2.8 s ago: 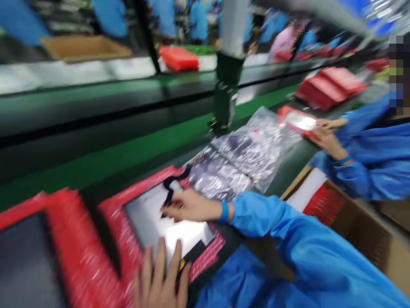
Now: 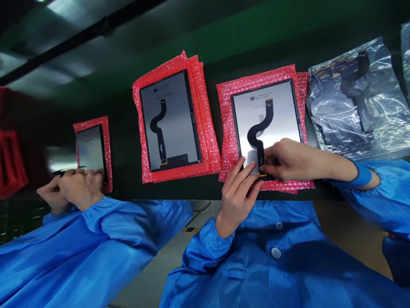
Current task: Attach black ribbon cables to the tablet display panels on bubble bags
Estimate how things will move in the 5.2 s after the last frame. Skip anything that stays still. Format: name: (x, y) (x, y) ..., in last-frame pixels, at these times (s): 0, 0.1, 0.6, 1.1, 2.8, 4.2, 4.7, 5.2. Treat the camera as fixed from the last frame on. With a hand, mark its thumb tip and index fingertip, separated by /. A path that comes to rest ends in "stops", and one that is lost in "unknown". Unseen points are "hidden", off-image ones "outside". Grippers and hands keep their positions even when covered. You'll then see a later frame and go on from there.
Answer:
black ribbon cable: (256, 134) (254, 135) (253, 134) (254, 133) (252, 130) hidden (158, 126) (158, 126)
red bubble bag: hidden hidden hidden hidden hidden (261, 123) (261, 123) (253, 136)
left hand: (260, 182)/(261, 178) (260, 182)/(261, 178) (257, 182)/(262, 175) (262, 190)/(263, 171) (245, 148)/(245, 153) (198, 91)/(145, 40) unknown
right hand: (263, 169)/(275, 173) (264, 168)/(272, 172) (263, 167)/(271, 173) (264, 165)/(272, 170) (266, 127)/(264, 120) unknown

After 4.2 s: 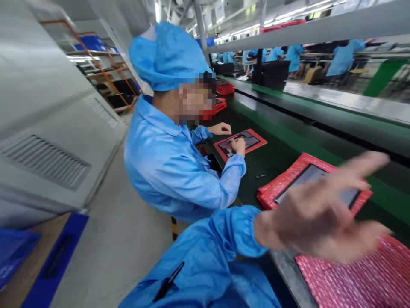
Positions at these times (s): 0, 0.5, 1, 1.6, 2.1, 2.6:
black ribbon cable: hidden hidden hidden hidden outside (389, 277)
red bubble bag: (362, 278) (362, 278) (316, 266) (306, 253) (312, 264) (313, 269)

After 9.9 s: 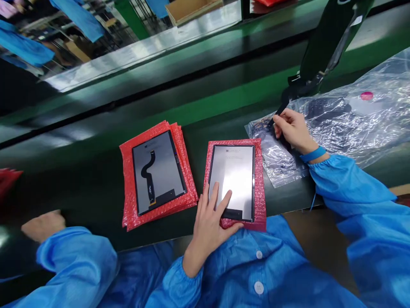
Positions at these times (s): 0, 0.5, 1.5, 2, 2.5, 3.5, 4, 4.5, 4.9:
black ribbon cable: (275, 119) (274, 121) (226, 168) (224, 168) (222, 167) stops
left hand: (240, 222)/(231, 192) (248, 203)/(229, 178) (228, 209)/(231, 201) (227, 208)/(231, 203) (227, 207)/(229, 203) (225, 217)/(231, 207) stops
right hand: (272, 115)/(279, 124) (268, 122)/(275, 127) (228, 193)/(235, 194) stops

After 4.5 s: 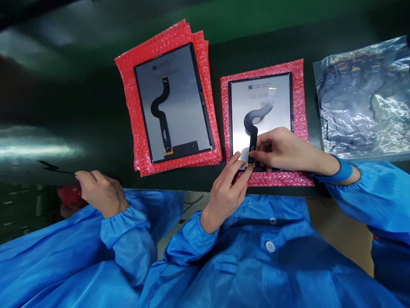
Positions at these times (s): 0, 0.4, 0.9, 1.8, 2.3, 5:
tablet display panel: (261, 121) (261, 121) (261, 121) (261, 121) (261, 121) (230, 108)
black ribbon cable: (251, 121) (250, 121) (248, 123) (240, 126) (235, 126) (257, 164)
red bubble bag: (265, 123) (265, 123) (265, 123) (265, 123) (265, 123) (235, 110)
right hand: (250, 156)/(259, 162) (251, 155)/(261, 161) (251, 156)/(259, 162) (254, 162)/(262, 166) (255, 161)/(260, 166) (217, 80)/(235, 71)

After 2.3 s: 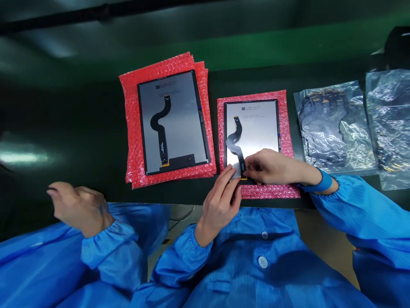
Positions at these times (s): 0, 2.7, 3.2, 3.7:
tablet display panel: (252, 139) (225, 125) (231, 158) (256, 178)
black ribbon cable: (232, 143) (251, 178) stops
red bubble bag: (256, 145) (232, 128) (240, 164) (265, 195)
right hand: (248, 175)/(253, 179) (214, 101)/(230, 95) (230, 104)/(241, 106) (238, 121)/(244, 114)

